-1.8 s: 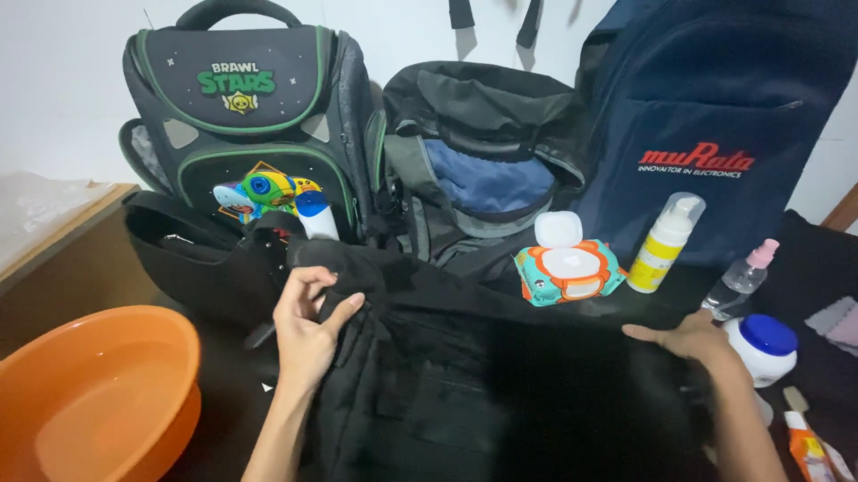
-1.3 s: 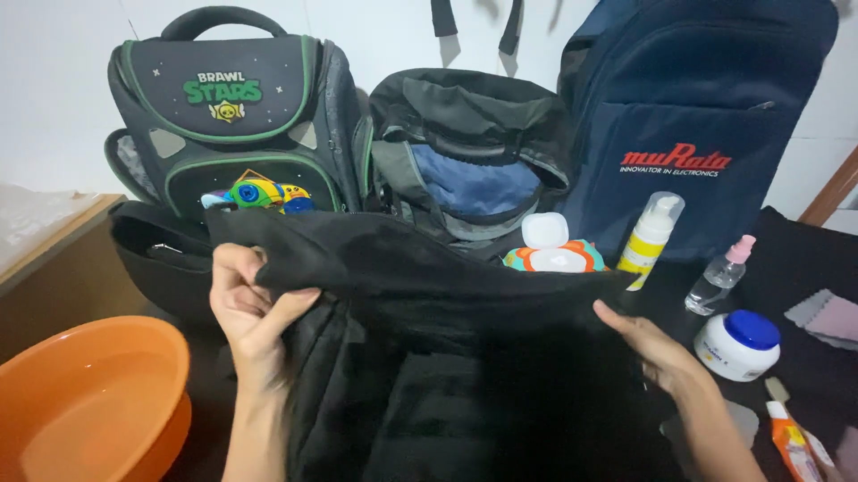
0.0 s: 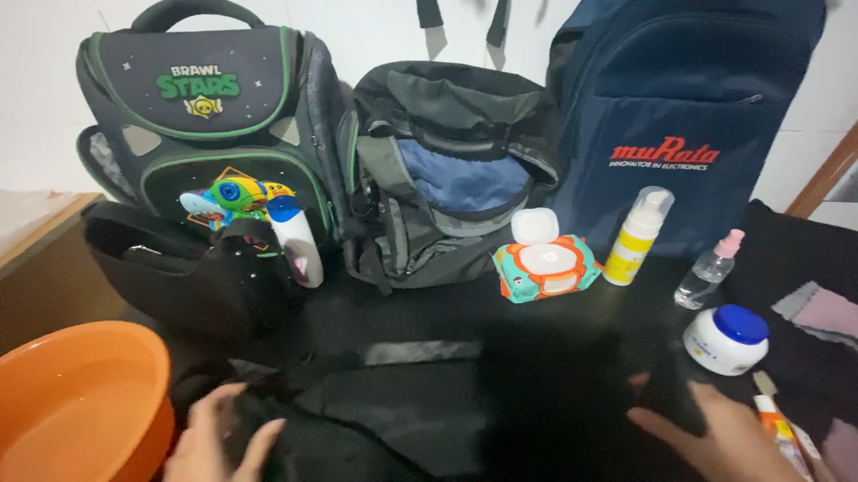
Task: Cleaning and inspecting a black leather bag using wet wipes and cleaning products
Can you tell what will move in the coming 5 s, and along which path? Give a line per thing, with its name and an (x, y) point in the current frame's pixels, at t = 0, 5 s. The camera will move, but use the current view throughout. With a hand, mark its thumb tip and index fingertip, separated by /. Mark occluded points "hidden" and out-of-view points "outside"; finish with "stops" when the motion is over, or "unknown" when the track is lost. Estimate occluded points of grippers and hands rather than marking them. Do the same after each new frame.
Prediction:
black fabric bag: (449, 422) (805, 245)
black leather handbag: (190, 281) (425, 347)
left hand: (281, 428)/(239, 392) (316, 427)/(307, 400)
right hand: (637, 420)/(637, 386) (541, 359)/(543, 302)

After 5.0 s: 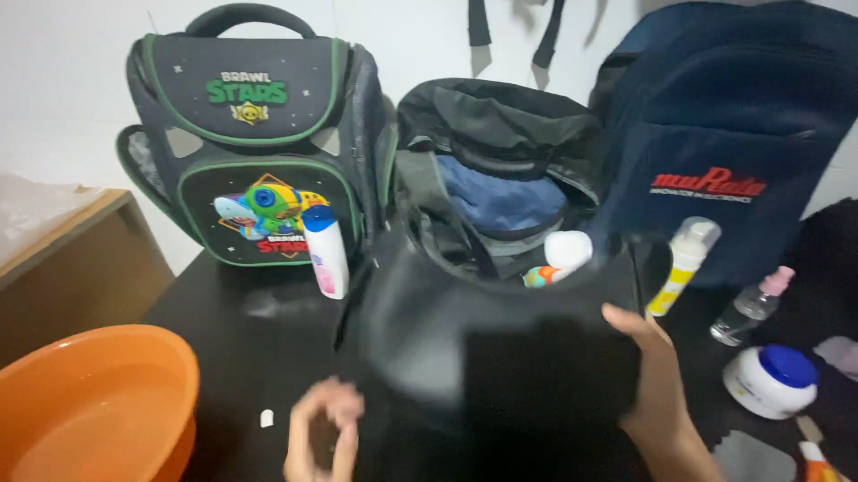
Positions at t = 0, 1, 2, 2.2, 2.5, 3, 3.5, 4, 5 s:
black leather handbag: (489, 351) (524, 357) (522, 446) (511, 452) (517, 453) (517, 453) (535, 429) (569, 428) (549, 449)
black leather strap: (436, 241) (469, 241) (480, 199) (487, 243) (487, 243) (487, 243) (567, 245) hidden hidden
left hand: (358, 425)/(348, 398) (421, 342)/(410, 307) (408, 227)/(422, 239) (411, 282)/(410, 272) (463, 428)/(448, 358) (402, 441)/(371, 395) (437, 397)/(421, 334) outside/(465, 342) outside/(535, 364)
right hand: (594, 370)/(598, 313) (640, 336)/(628, 307) (614, 453)/(638, 445) (613, 448)/(633, 466) (602, 458)/(613, 398) (645, 413)/(636, 404) (636, 430)/(660, 373) (630, 439)/(641, 417) outside/(546, 385)

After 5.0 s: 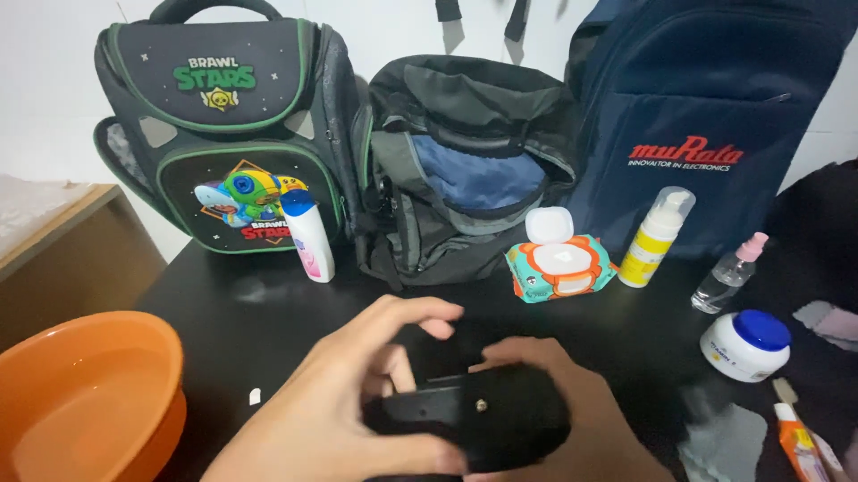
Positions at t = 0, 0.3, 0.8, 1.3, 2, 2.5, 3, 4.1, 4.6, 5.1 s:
black leather handbag: (476, 408) (483, 395) (481, 390) (477, 374) (482, 419) (474, 415) (471, 384) (472, 363) (476, 374) (479, 353)
black leather strap: hidden hidden hidden hidden (702, 425) (679, 413) (604, 433) (489, 315) (673, 307) (673, 307)
left hand: (465, 449)/(460, 329) (492, 413)/(440, 408) (481, 392)/(437, 403) (458, 382)/(432, 424) (474, 430)/(421, 437) (469, 433)/(422, 447) (457, 430)/outside (409, 413)/(404, 315) (400, 383)/(384, 287) (392, 326)/(378, 243)
right hand: (477, 480)/(491, 353) (482, 432)/(500, 388) (475, 402)/(478, 366) (469, 396)/(479, 359) (436, 460)/(451, 394) (444, 439)/(455, 396) (442, 358)/(466, 342) (541, 325)/(553, 278) (613, 252)/(663, 217) (636, 373)/(619, 351)

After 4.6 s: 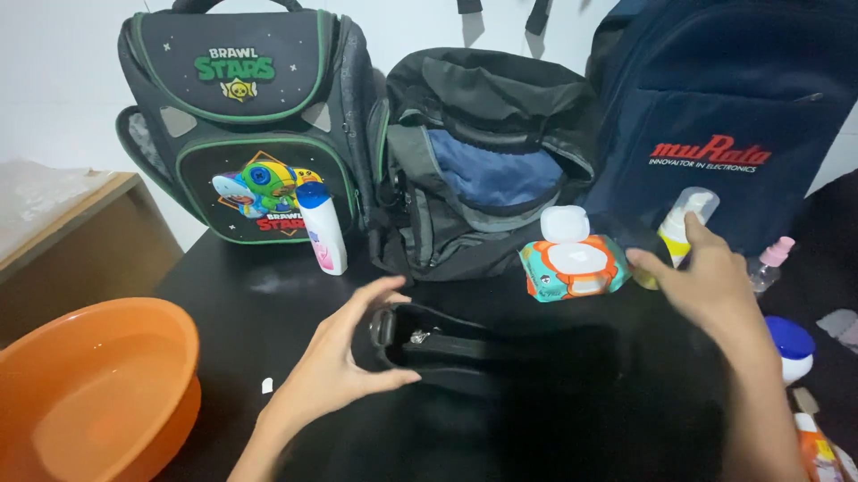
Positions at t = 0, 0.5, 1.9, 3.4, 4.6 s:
black leather handbag: (489, 368) (491, 348) (506, 334) (462, 346) (472, 339)
black leather strap: (630, 248) (630, 248) (630, 248) (714, 343) (697, 358)
left hand: (413, 374)/(399, 279) (405, 318)/(394, 234) (520, 317)/(507, 331) (526, 433)/(510, 395) (544, 419)/(549, 352)
right hand: (631, 251)/(684, 217) (650, 375)/(633, 351) (522, 404)/(555, 372) (557, 436)/(540, 437) (557, 424)/(567, 465)

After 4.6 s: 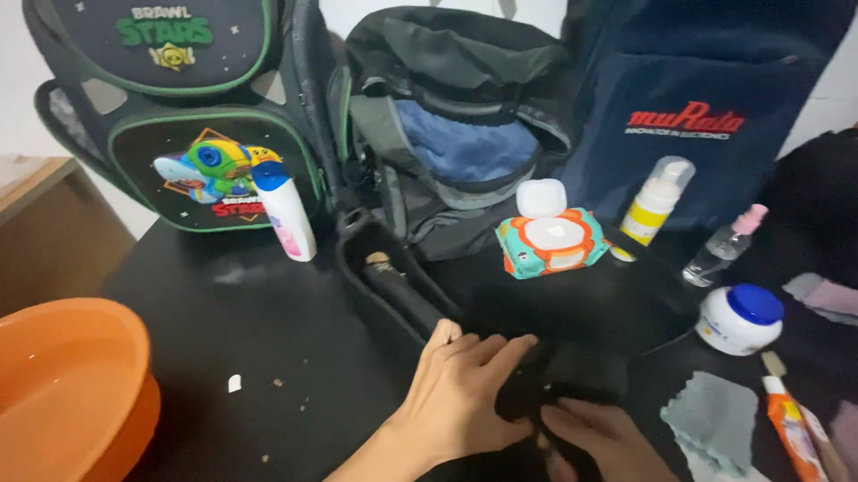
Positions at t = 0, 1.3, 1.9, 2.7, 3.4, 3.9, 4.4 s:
black leather handbag: (449, 328) (432, 319) (435, 307) (428, 316) (419, 320) (424, 310) (413, 305)
black leather strap: (677, 335) (633, 350) (640, 349) (655, 336) (655, 331) (682, 421) hidden
left hand: (526, 409)/(529, 339) (518, 412)/(530, 345) (505, 398)/(516, 315) (509, 424)/(516, 357) (514, 430)/(511, 375) (508, 397)/(510, 350) (477, 384)/(499, 324)
right hand: (539, 409)/(549, 450) (564, 419)/(523, 426) (520, 390)/(518, 422) (521, 403)/(530, 449) (508, 467)/(515, 447) (578, 438)/(536, 454) (526, 356)/(529, 282)

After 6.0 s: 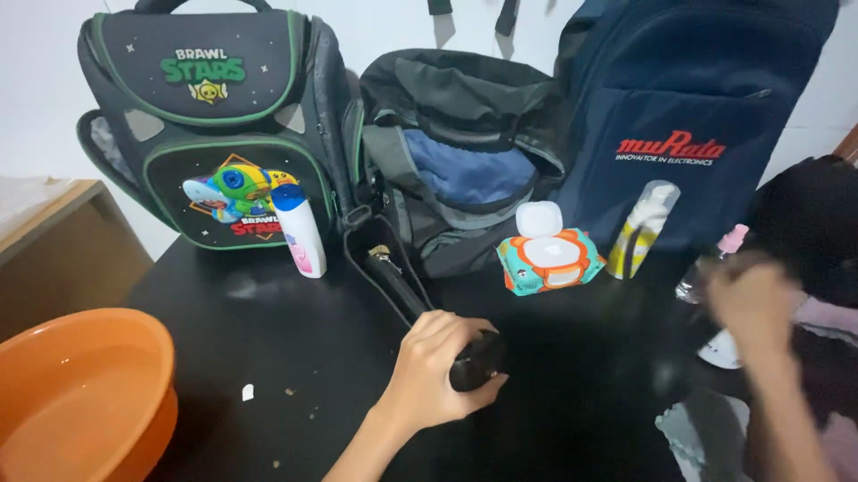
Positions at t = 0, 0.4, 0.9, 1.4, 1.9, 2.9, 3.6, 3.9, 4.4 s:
black leather handbag: (422, 305) (421, 304) (448, 314) (459, 322) (480, 345) (474, 406) (456, 391) (458, 375) (457, 338)
black leather strap: (657, 281) (644, 313) stops
left hand: (502, 373)/(489, 344) (501, 374)/(486, 346) (509, 372)/(472, 289) (366, 265)/(366, 257) (405, 336)/(391, 286) (378, 408)/(379, 336) (388, 372)/(360, 294) (379, 363)/(363, 283) (423, 325)/(394, 307)
right hand: (723, 262)/(727, 275) (579, 360)/(613, 318) (582, 371)/(593, 322) (504, 338)/(542, 296) (551, 336)/(579, 302) (635, 395)/(624, 332) (441, 326)/(468, 342) (440, 310)/(480, 314) (457, 297)/(486, 313)

